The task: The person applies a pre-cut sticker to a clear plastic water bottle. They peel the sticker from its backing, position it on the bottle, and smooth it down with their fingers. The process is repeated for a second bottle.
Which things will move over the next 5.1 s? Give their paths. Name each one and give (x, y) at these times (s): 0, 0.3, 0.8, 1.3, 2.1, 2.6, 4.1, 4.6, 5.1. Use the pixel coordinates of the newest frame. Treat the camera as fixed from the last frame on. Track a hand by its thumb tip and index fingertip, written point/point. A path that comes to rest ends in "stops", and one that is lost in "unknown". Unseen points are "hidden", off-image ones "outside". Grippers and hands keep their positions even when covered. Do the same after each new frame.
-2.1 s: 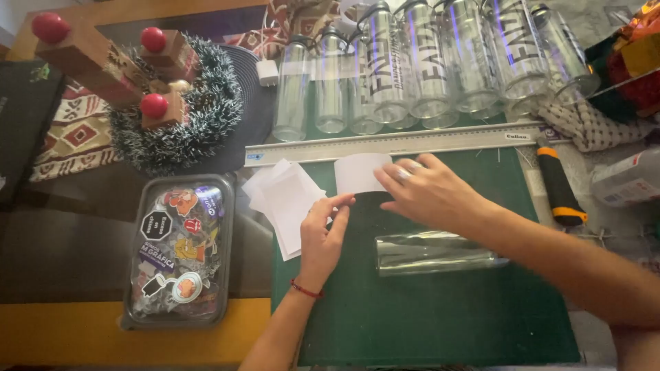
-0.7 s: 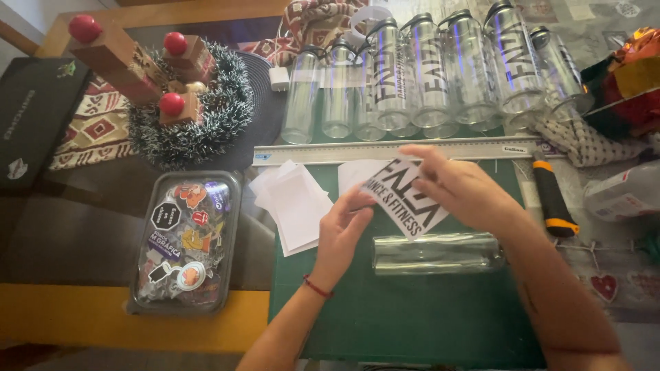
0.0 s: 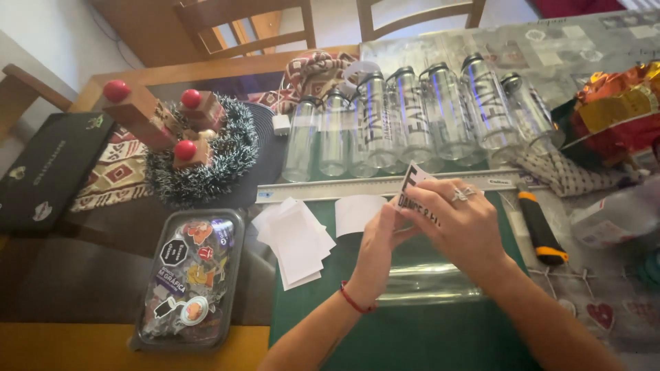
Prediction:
FAIZA Dance & Fitness sticker: (421, 199) (425, 196) (432, 189) (427, 193) (433, 197) (429, 174) (416, 257) (435, 271) (426, 336)
white sticker backing paper: (419, 196) (422, 192) (430, 186) (422, 188) (425, 190) (342, 180) hidden hidden hidden
left hand: (386, 201)/(415, 187) (396, 208)/(417, 185) (403, 204)/(412, 180) (403, 204)/(412, 178) (409, 207)/(408, 179) (307, 195)/(320, 198) (407, 290)/(412, 234) (399, 317)/(392, 265) (381, 339)/(392, 330)
right hand: (407, 209)/(406, 191) (406, 213)/(417, 194) (411, 208)/(414, 187) (414, 208)/(411, 193) (420, 210)/(419, 206) (476, 187)/(473, 191) (436, 285)/(426, 274) (471, 267)/(482, 216) (465, 340)/(466, 347)

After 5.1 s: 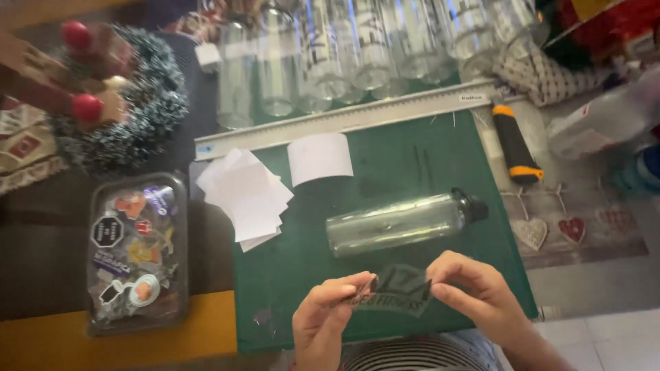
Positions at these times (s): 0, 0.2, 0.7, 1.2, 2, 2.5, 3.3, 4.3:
FAIZA Dance & Fitness sticker: (394, 290) (396, 301) (400, 276) (402, 280) (406, 285) (396, 256) (391, 242) (386, 235)
left hand: (344, 303)/(355, 291) (344, 306)/(353, 294) (370, 324)/(357, 299) (391, 326)/(383, 303) (361, 285)/(357, 272) (353, 256)/(347, 247) (350, 238)/(345, 226) (346, 232)/(338, 216)
right hand: (436, 286)/(438, 292) (439, 293)/(442, 299) (466, 327)/(473, 337) (481, 327)/(504, 348) (454, 269)/(455, 270) (439, 238)/(445, 240) (435, 224)/(441, 225) (430, 222)/(436, 223)

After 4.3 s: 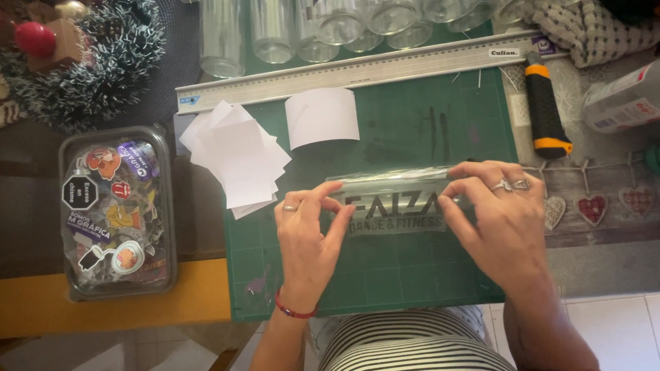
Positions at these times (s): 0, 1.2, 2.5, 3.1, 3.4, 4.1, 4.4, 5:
left hand: (349, 205)/(342, 188) (347, 203)/(342, 190) (346, 202)/(343, 188) (346, 201)/(344, 186) (346, 202)/(344, 187) (348, 201)/(344, 185) (349, 203)/(337, 186) (338, 223)/(341, 163)
right hand: (443, 198)/(450, 199) (442, 196)/(449, 198) (440, 197)/(447, 197) (439, 195)/(448, 195) (439, 195)/(449, 195) (438, 193)/(448, 195) (435, 195)/(448, 193) (456, 200)/(453, 177)

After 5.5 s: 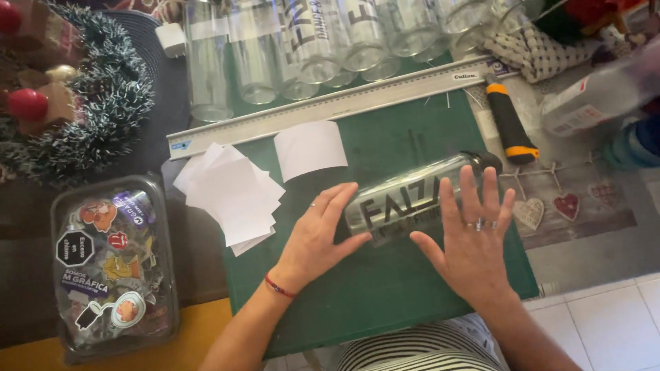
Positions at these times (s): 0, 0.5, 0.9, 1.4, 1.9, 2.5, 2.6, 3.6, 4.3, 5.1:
clear plastic water bottle with black cap: (421, 197) (416, 189) (415, 190) (413, 195) (413, 192) (405, 198) stops
left hand: (367, 233)/(354, 187) (367, 233)/(350, 186) (365, 234)/(349, 184) (361, 234)/(346, 183) (358, 234)/(346, 184) (351, 232)/(342, 177) (350, 232)/(341, 176) (349, 227)/(358, 207) (355, 232)/(345, 186) (355, 234)/(342, 183)
right hand: (408, 235)/(445, 180) (358, 262)/(366, 205) (360, 262)/(371, 204) (417, 236)/(453, 179) (347, 268)/(351, 212) (477, 211)/(481, 180) (475, 211)/(481, 184) (415, 228)/(426, 178) (353, 249)/(356, 197) (353, 248)/(368, 188)

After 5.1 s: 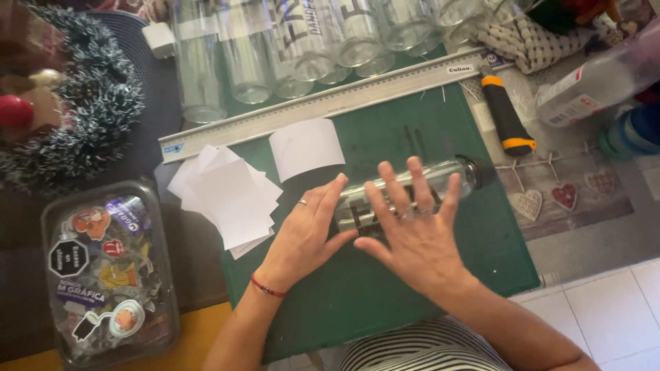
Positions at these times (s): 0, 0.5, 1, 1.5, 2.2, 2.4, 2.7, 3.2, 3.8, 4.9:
FAIZA Dance & Fitness sticker: (394, 209) (389, 208) (391, 200) (387, 203) (384, 200) (376, 199) (374, 199) (389, 197) (393, 198) (395, 209)
left hand: (356, 231)/(342, 180) (355, 234)/(352, 198) (347, 228)/(344, 187) (349, 230)/(343, 180) (347, 230)/(343, 179) (347, 226)/(341, 176) (346, 226)/(341, 176) (347, 224)/(342, 176) (349, 227)/(345, 179) (352, 237)/(348, 198)
right hand: (354, 245)/(368, 184) (366, 242)/(364, 187) (431, 188)/(429, 155) (380, 185)/(384, 170) (379, 224)/(380, 168) (370, 210)/(369, 164) (362, 218)/(357, 156) (409, 220)/(390, 158) (433, 217)/(409, 161) (422, 224)/(425, 164)

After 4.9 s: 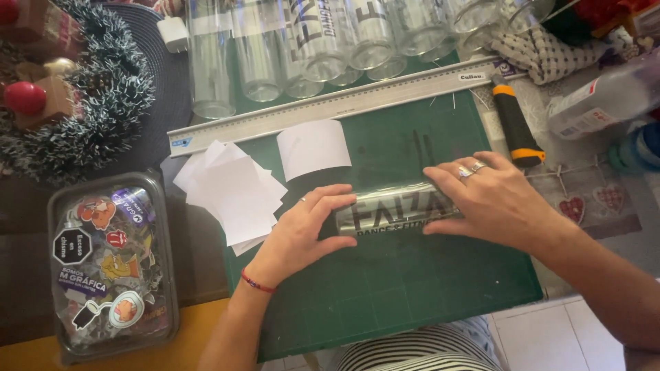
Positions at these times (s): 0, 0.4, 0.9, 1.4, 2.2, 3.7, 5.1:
clear plastic water bottle with black cap: (412, 206) (414, 210) (411, 210) (413, 208) (412, 211) (418, 220) (427, 208)
FAIZA Dance & Fitness sticker: (399, 214) (401, 220) (398, 219) (401, 216) (400, 218) (404, 225) (421, 213)
left hand: (354, 241)/(352, 202) (356, 240)/(356, 205) (358, 244)/(357, 203) (357, 240)/(358, 196) (358, 242)/(358, 198) (361, 248)/(362, 206) (426, 205)/(413, 165)
right hand: (425, 232)/(431, 171) (412, 202)/(406, 186) (395, 182)/(407, 181) (411, 183)/(415, 181) (404, 154)/(410, 161) (413, 141)/(422, 145) (429, 235)/(430, 181)

